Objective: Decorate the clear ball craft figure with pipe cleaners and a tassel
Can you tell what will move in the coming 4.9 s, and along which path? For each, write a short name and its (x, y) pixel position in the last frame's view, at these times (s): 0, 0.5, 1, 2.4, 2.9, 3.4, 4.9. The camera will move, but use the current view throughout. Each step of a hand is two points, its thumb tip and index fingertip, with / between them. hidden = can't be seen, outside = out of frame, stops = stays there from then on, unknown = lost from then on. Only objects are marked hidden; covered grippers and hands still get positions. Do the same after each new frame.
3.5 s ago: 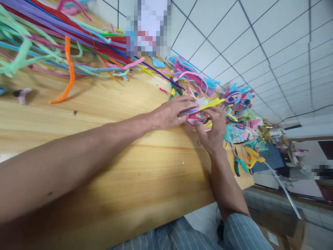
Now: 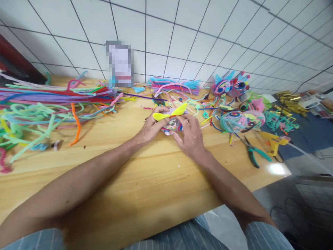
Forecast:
clear ball craft figure with yellow ears: (171, 122) (173, 122) (173, 123) (179, 126) stops
red pipe cleaner: (180, 115) (188, 115) (185, 128) (205, 131) (205, 131) (205, 131) hidden
yellow hot glue gun: (274, 142) (274, 142) (274, 142) hidden (279, 144) (210, 138) (203, 139)
left hand: (170, 120)/(168, 112) (170, 120)/(168, 112) (171, 121)/(170, 112) (175, 128)/(176, 118) (177, 129)/(178, 119) (177, 131)/(181, 120) (177, 132)/(181, 121)
right hand: (171, 131)/(174, 116) (186, 121)/(189, 113) (189, 130)/(185, 132) unknown

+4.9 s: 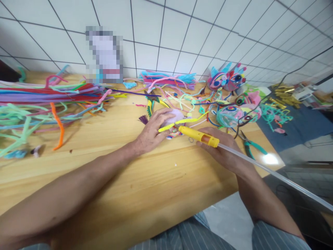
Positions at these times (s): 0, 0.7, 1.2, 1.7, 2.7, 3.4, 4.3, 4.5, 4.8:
right hand: (196, 142)/(193, 136) (199, 141)/(195, 134) (199, 140)/(195, 134) (197, 141)/(196, 137) (200, 139)/(200, 138) (200, 139)/(198, 137) (200, 139)/(198, 137) (201, 138)/(199, 137) (198, 140)/(200, 140)

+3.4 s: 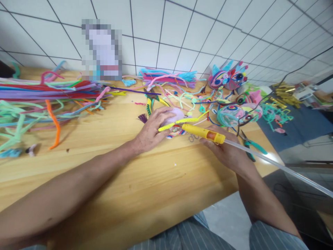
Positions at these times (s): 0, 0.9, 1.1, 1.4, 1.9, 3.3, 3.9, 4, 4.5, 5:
red pipe cleaner: hidden hidden hidden hidden (193, 127) (193, 127) (193, 127) (193, 127) (191, 125) (188, 123)
yellow hot glue gun: (204, 134) (205, 134) (205, 134) (203, 134) (251, 140) (308, 139) (269, 135) stops
right hand: (200, 139)/(198, 137) (200, 139)/(198, 137) (202, 138)/(200, 137) (199, 140)/(201, 140) (239, 146)/(234, 142) (299, 135)/(292, 138) (265, 137)/(268, 140) (266, 140)/(271, 141) (191, 133)/(186, 127) (187, 125)/(179, 125)

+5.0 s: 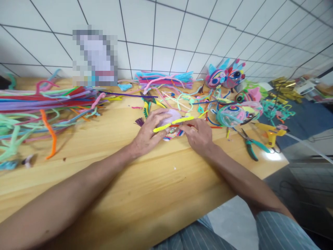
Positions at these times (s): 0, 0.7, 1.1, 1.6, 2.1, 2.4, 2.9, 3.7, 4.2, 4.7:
clear ball craft figure with yellow ears: (171, 124) (171, 124) (170, 124) (170, 124) (170, 124) (169, 124) (170, 124) (170, 123) (170, 123) (165, 121)
red pipe cleaner: (186, 124) (190, 124) (194, 117) (194, 117) (194, 117) (194, 116) (195, 116) (194, 116) (171, 119) (167, 114)
left hand: (169, 130)/(172, 117) (169, 129)/(171, 117) (169, 129)/(172, 116) (169, 129)/(172, 116) (169, 129)/(172, 116) (169, 129)/(172, 116) (169, 129)/(171, 117) (169, 129)/(172, 116) (168, 129)/(170, 112) (144, 101)/(166, 111)
right hand: (185, 127)/(176, 128) (185, 126)/(174, 124) (182, 131)/(172, 124) (180, 133)/(170, 124) (177, 133)/(169, 125) (175, 133)/(169, 125) (174, 133)/(169, 126) (177, 134)/(171, 124) (172, 132)/(171, 120) (174, 123)/(169, 116)

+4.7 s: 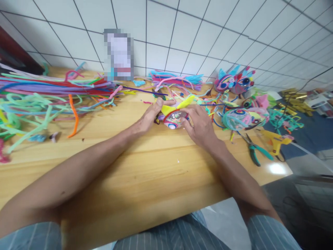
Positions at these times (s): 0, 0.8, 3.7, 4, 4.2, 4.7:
left hand: (159, 95)/(175, 107) (175, 109)/(174, 105) unknown

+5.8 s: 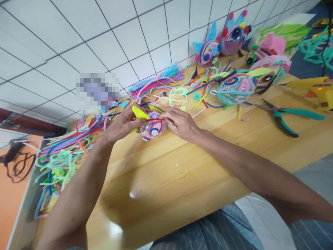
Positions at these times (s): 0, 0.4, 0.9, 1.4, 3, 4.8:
clear ball craft figure with yellow ears: (152, 126) (152, 125) (152, 124) (149, 125) (156, 144) (150, 136)
red pipe cleaner: (158, 119) (158, 120) (158, 118) (153, 116) (161, 134) (164, 114)
left hand: (150, 120)/(151, 115) (152, 122)/(153, 116) (149, 121)/(152, 114) (134, 111)/(146, 111) (112, 130)/(136, 118) unknown
right hand: (168, 120)/(158, 122) (169, 121)/(158, 122) (163, 135)/(159, 119) (156, 137)/(163, 116) (170, 154)/(158, 138) (153, 137)/(167, 129)

